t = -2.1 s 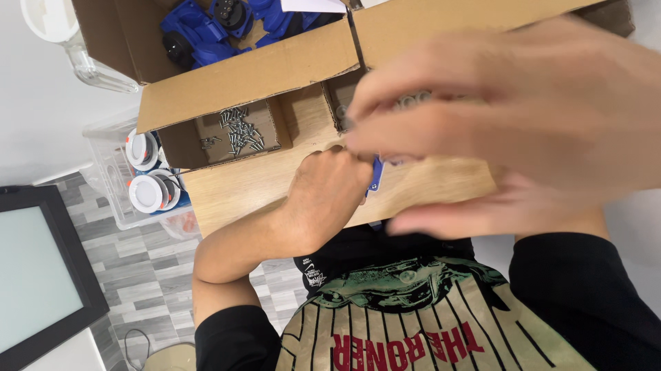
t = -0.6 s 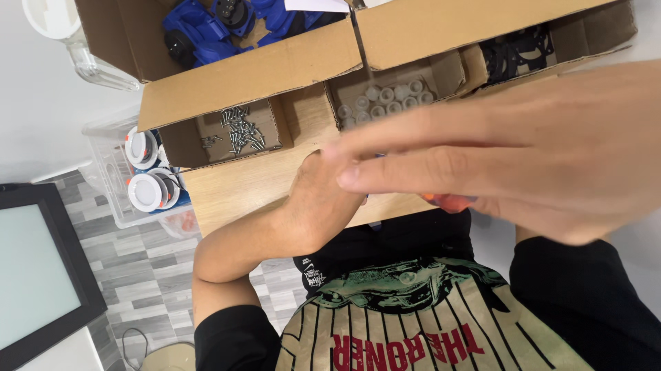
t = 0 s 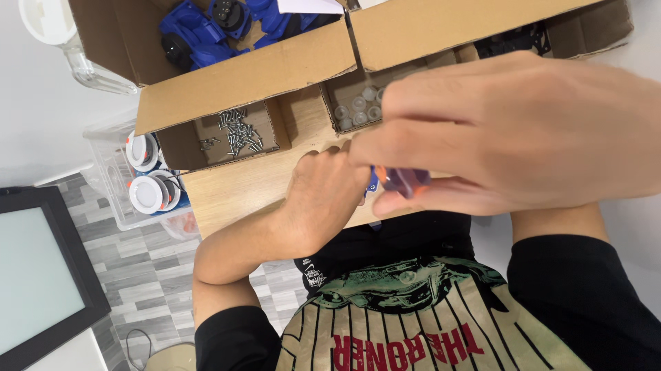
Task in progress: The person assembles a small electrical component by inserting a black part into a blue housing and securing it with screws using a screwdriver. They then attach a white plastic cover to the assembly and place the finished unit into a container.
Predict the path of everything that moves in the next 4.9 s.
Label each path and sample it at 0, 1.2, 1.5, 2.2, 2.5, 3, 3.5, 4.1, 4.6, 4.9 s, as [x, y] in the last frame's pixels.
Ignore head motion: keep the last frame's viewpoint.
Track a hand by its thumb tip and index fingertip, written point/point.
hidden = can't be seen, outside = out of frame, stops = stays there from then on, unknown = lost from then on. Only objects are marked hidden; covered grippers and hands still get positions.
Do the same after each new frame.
orange-handled screwdriver: [398, 179] [482, 149] [590, 105] [492, 4] [444, 40] [466, 196] [472, 159] [462, 198] [449, 180] [457, 218]
assembled white and blue socket box: [369, 179] [367, 173] [369, 179] [294, 112] [300, 65] [308, 115] [299, 144] [306, 159] stops
left hand: [359, 193]/[350, 185] [345, 183]/[355, 167] [354, 180]/[363, 165] [312, 170]/[216, 60] [298, 131]/[227, 85] [314, 217]/[255, 34] [315, 195]/[235, 119] [323, 262]/[264, 85] [321, 215]/[267, 176] [334, 260]/[271, 118]
right hand: [386, 199]/[373, 152] [497, 164]/[477, 160] [619, 83]/[570, 114] [411, 56]/outside [343, 140]/outside [389, 91]/[379, 144] [376, 225]/[379, 65] [390, 176]/[392, 145] [361, 192]/[353, 109] [389, 182]/[385, 165]

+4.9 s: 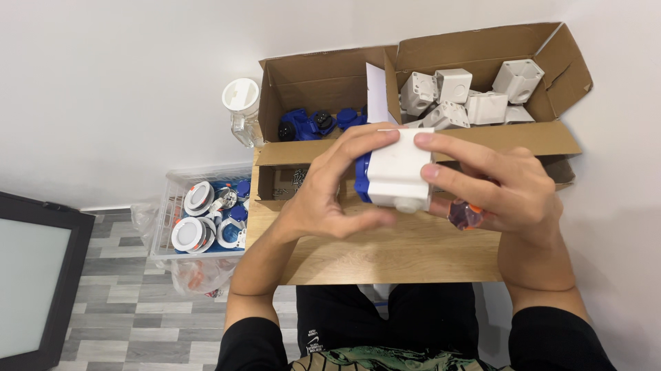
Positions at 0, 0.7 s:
orange-handled screwdriver: [465, 213] [477, 204]
assembled white and blue socket box: [396, 170] [399, 183]
left hand: [397, 225]/[393, 143] [400, 214]/[387, 166]
right hand: [430, 195]/[432, 178] [405, 237]/[438, 156]

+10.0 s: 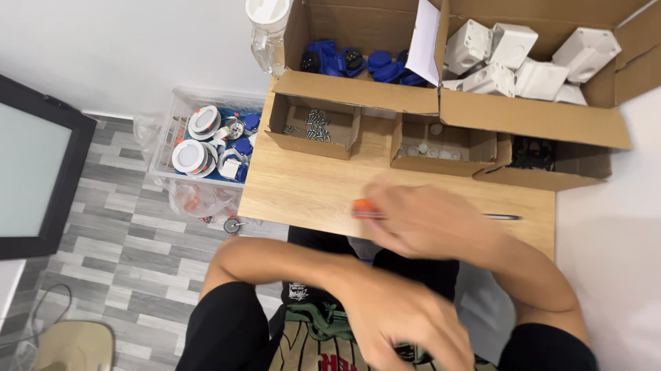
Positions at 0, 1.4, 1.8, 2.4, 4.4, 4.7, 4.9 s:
orange-handled screwdriver: [434, 213] [397, 191] [391, 189] [396, 174] [384, 169] stops
blue socket housing with black insert: hidden hidden hidden [362, 234] [387, 220] stops
black square gasket: hidden hidden hidden hidden hidden [523, 215] [428, 231]
right hand: [373, 230]/[380, 214] [347, 191]/[346, 188] [353, 186]/[341, 183] [341, 185]/[340, 175] unknown

